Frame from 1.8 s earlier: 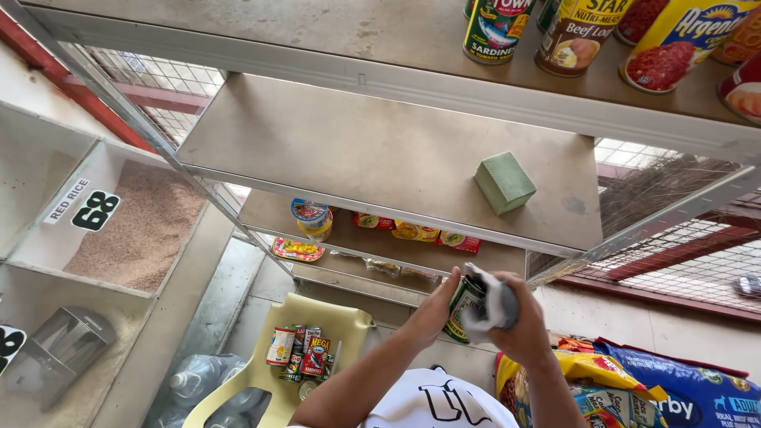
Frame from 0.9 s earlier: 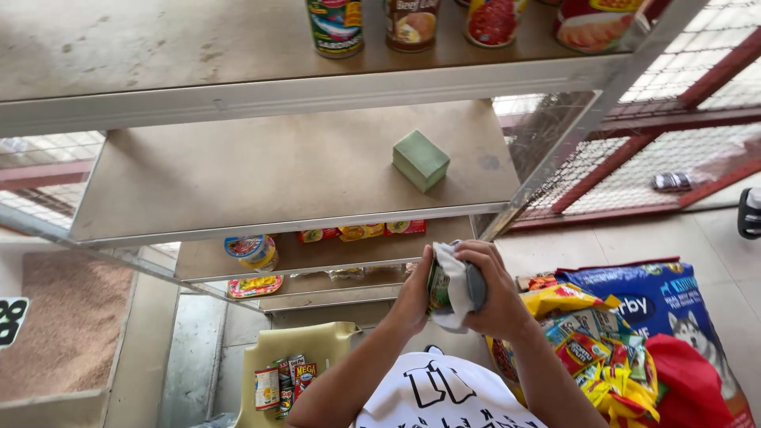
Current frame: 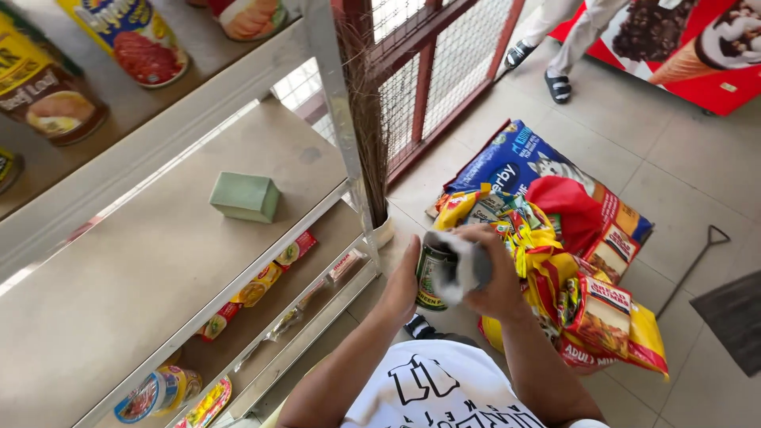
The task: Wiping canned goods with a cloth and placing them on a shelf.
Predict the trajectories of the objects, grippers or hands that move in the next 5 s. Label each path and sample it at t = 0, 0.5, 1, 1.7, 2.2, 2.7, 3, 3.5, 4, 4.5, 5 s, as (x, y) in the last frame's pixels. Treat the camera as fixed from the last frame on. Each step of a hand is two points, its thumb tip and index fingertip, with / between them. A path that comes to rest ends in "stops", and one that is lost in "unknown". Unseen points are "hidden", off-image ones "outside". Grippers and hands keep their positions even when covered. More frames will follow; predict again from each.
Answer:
green peas can: (434, 273) (442, 276) (447, 275) (433, 274) (419, 281) (416, 288) (396, 273) (352, 294) (303, 323) (310, 306) (310, 297)
gray and white cloth: (464, 266) (462, 271) (480, 256) (463, 264) (442, 265) (444, 269) (417, 263) (365, 253) (300, 311) (316, 289) (323, 243)
left hand: (415, 236)/(437, 241) (440, 240)/(450, 225) (433, 243)/(460, 239) (414, 237)/(443, 240) (398, 241)/(429, 244) (393, 242)/(426, 244) (370, 239)/(403, 236) (328, 269)/(344, 255) (266, 302)/(279, 287) (279, 292)/(301, 280) (266, 284)/(308, 272)
right hand: (446, 294)/(450, 233) (444, 291)/(465, 234) (465, 277)/(472, 232) (451, 283)/(448, 234) (434, 270)/(432, 242) (424, 278)/(434, 249) (412, 293)/(407, 232) (354, 267)/(354, 232) (322, 330)/(277, 293) (330, 312)/(283, 274) (336, 269)/(318, 219)

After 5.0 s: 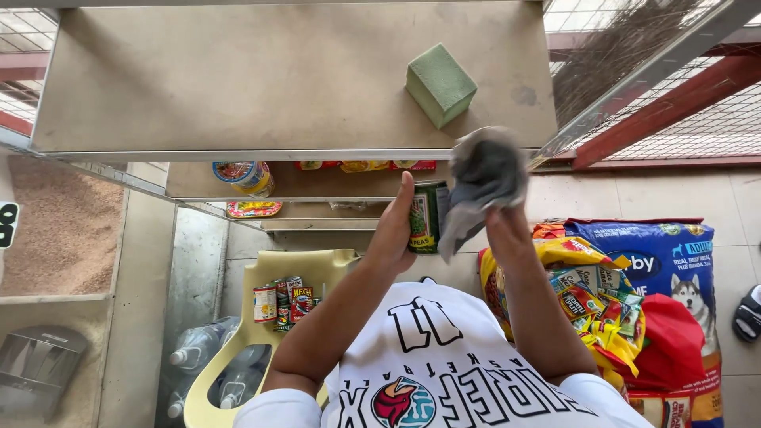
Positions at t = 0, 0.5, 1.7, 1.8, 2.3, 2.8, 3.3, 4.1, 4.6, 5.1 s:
green peas can: (427, 216) (430, 227) (407, 234) (403, 237) (392, 224) (417, 251) (421, 258) (440, 241) (477, 237) (461, 226)
gray and white cloth: (483, 184) (456, 218) (444, 206) (420, 228) (451, 208) (441, 253) (462, 241) (457, 239) (495, 230) (533, 197)
left hand: (405, 173)/(443, 195) (422, 187)/(443, 188) (396, 189)/(415, 202) (394, 190)/(412, 201) (377, 189)/(391, 205) (431, 217)/(437, 219) (439, 214)/(445, 222) (432, 196)/(444, 206) (467, 201)/(479, 215) (423, 197)/(458, 200)
right hand: (473, 216)/(500, 160) (438, 234)/(459, 181) (424, 228)/(430, 179) (412, 249)/(414, 188) (436, 233)/(459, 194) (408, 288)/(442, 218) (444, 251)/(459, 214) (454, 265)/(448, 212) (492, 252)/(482, 198) (545, 186)/(533, 186)

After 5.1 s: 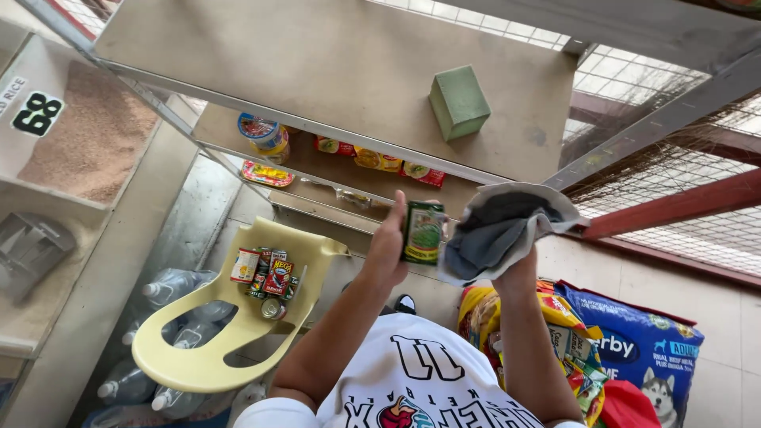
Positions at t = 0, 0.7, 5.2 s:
green peas can: (423, 232) (383, 209) hidden
gray and white cloth: (502, 229) (381, 207) hidden
left hand: (396, 194)/(429, 209) (364, 166)/(383, 181) (266, 278)/(265, 272)
right hand: (515, 222)/(505, 220) (356, 216)/(375, 170) unknown

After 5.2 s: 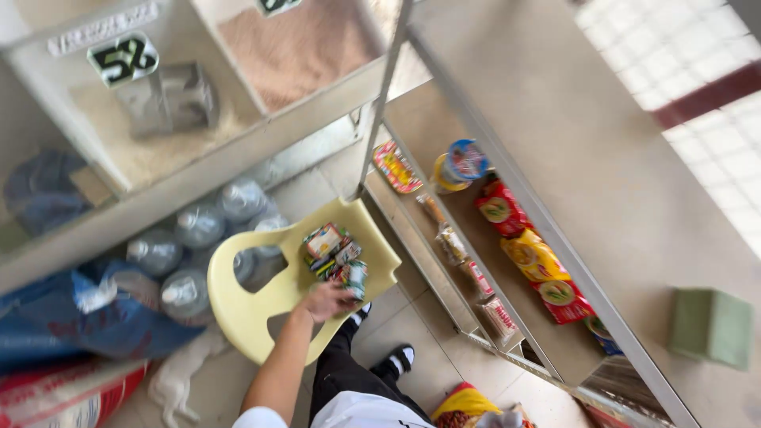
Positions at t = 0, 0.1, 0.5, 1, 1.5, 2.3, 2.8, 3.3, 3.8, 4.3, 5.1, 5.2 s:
green sardine can: (354, 279) (392, 302) (549, 424) outside outside outside outside outside outside outside outside outside
gray and white cloth: hidden (504, 419) outside outside outside outside outside outside outside outside outside outside
left hand: (355, 295)/(356, 287) (384, 324)/(398, 301) (558, 418)/(557, 409) outside outside/(643, 425) outside/(646, 427) (621, 405)/(627, 423) (609, 408)/(618, 427) (628, 427)/outside (627, 421)/outside outside outside

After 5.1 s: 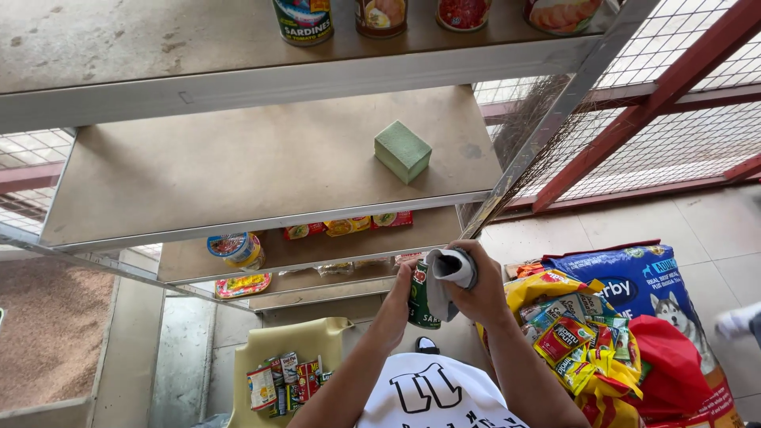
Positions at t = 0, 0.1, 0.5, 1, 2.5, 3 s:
green sardine can: (422, 295) (421, 292) (429, 288) (415, 286) hidden (386, 285)
gray and white cloth: (449, 276) (444, 282) (471, 252) (438, 277) (382, 285) (394, 260)
left hand: (402, 261)/(430, 256) (402, 262)/(429, 256) (421, 266)/(431, 256) (398, 253)/(428, 256) (349, 257)/(384, 256) (356, 259)/(391, 251)
right hand: (440, 282)/(439, 249) (429, 296)/(433, 251) (471, 249)/(500, 228) (413, 284)/(430, 246) (372, 303)/(364, 248) (390, 272)/(376, 234)

